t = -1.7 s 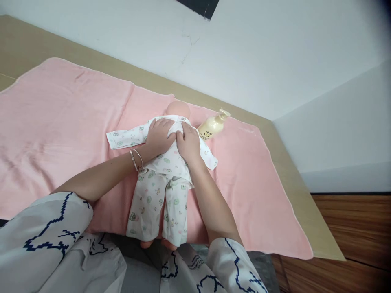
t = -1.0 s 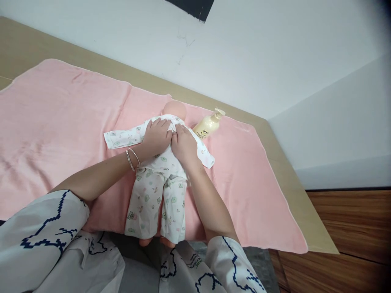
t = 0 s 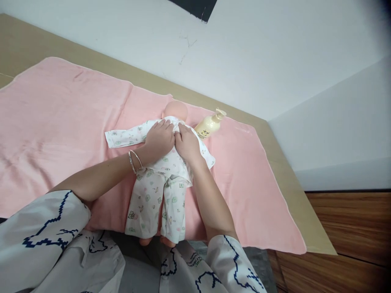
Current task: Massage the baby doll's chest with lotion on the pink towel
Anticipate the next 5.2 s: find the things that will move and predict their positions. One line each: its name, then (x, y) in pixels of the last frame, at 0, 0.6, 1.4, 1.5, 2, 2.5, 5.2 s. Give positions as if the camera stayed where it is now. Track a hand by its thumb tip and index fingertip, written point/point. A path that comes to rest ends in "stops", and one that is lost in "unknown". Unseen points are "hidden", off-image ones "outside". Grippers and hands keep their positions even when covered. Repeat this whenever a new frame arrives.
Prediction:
left hand: (172, 132)/(174, 127) (168, 129)/(171, 122) (167, 127)/(170, 120) (167, 128)/(170, 121) (198, 110)/(213, 113) (202, 92)/(205, 102) (166, 142)/(194, 136)
right hand: (178, 132)/(174, 127) (176, 130)/(178, 118) (181, 130)/(179, 116) (176, 132)/(174, 122) (213, 124)/(220, 104) (213, 120)/(212, 107) unknown

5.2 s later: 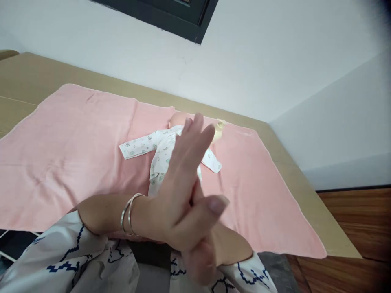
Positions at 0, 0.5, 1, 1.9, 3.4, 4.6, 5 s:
baby doll in white printed pajamas: (168, 167) (168, 167) (174, 173) (174, 174) (174, 171) stops
left hand: (182, 157)/(203, 149) (240, 210)/(238, 156) (180, 133)/(185, 129) (174, 135)/(176, 131) (177, 138)/(178, 131) (180, 144)/(180, 135) (177, 136)/(177, 131)

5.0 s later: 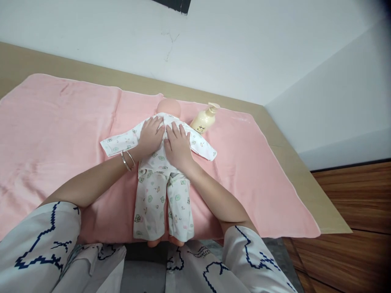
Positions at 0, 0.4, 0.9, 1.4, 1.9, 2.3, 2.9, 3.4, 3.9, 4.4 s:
left hand: (164, 126)/(165, 120) (165, 132)/(169, 123) (169, 137)/(169, 125) (170, 140)/(171, 126) (163, 132)/(167, 122) (164, 132)/(166, 122) (165, 129)/(164, 120) (167, 130)/(169, 122) (170, 135)/(170, 126) (168, 130)/(169, 120)
right hand: (168, 138)/(166, 125) (170, 136)/(172, 124) (172, 131)/(170, 122) (173, 129)/(170, 122) (168, 139)/(166, 125) (174, 134)/(170, 123) (173, 135)/(174, 124) (171, 133)/(172, 121) stops

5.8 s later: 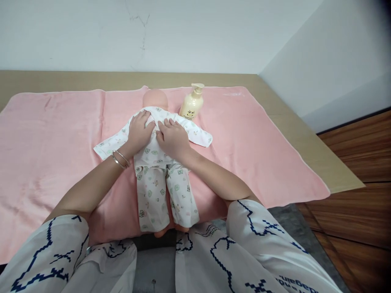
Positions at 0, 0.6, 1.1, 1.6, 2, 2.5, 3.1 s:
baby doll in white printed pajamas: (162, 155) (163, 155) (163, 156) (159, 156) (159, 159) (157, 166) (157, 166)
left hand: (153, 122)/(153, 113) (152, 125)/(154, 114) (149, 124)/(152, 116) (148, 125)/(150, 118) (150, 128)/(152, 119) (164, 94)/(175, 93) (167, 75)/(181, 82)
right hand: (158, 132)/(157, 122) (157, 131)/(157, 120) (162, 125)/(157, 111) (158, 130)/(153, 118) (156, 132)/(150, 121) (186, 100)/(190, 77) (190, 98)/(187, 86)

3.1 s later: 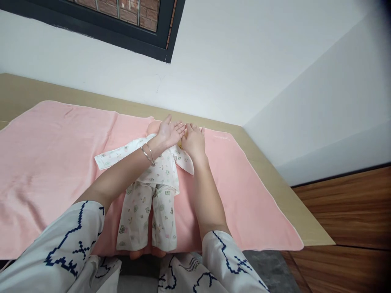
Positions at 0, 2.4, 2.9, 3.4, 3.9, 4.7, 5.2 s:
right hand: (186, 133)/(185, 124) (135, 181)/(130, 150) (104, 209)/(110, 164) (130, 179)/(129, 148) (150, 158)/(144, 147) (153, 150)/(150, 140) (153, 149)/(151, 140)

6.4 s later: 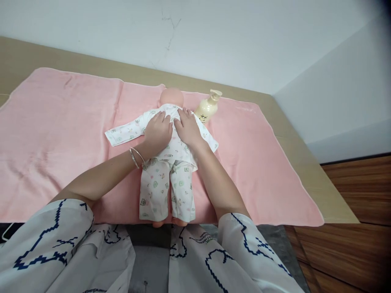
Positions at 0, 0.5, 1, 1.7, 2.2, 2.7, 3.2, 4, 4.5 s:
baby doll in white printed pajamas: (169, 151) (168, 151) (166, 152) (163, 153) (163, 154) (164, 152) (163, 152) (160, 152) (165, 150)
left hand: (170, 123)/(172, 117) (169, 123)/(170, 116) (165, 122)/(167, 112) (168, 125)/(171, 116) (172, 131)/(173, 119) (168, 123)/(169, 112) (167, 119)/(171, 117) (167, 121)/(174, 116) (168, 121)/(168, 110)
right hand: (175, 119)/(177, 109) (172, 122)/(175, 112) (171, 125)/(175, 116) (173, 121)/(174, 113) (176, 121)/(173, 115) (176, 121)/(171, 123) (174, 124)/(171, 126) (173, 125)/(170, 130) (174, 120)/(175, 110)

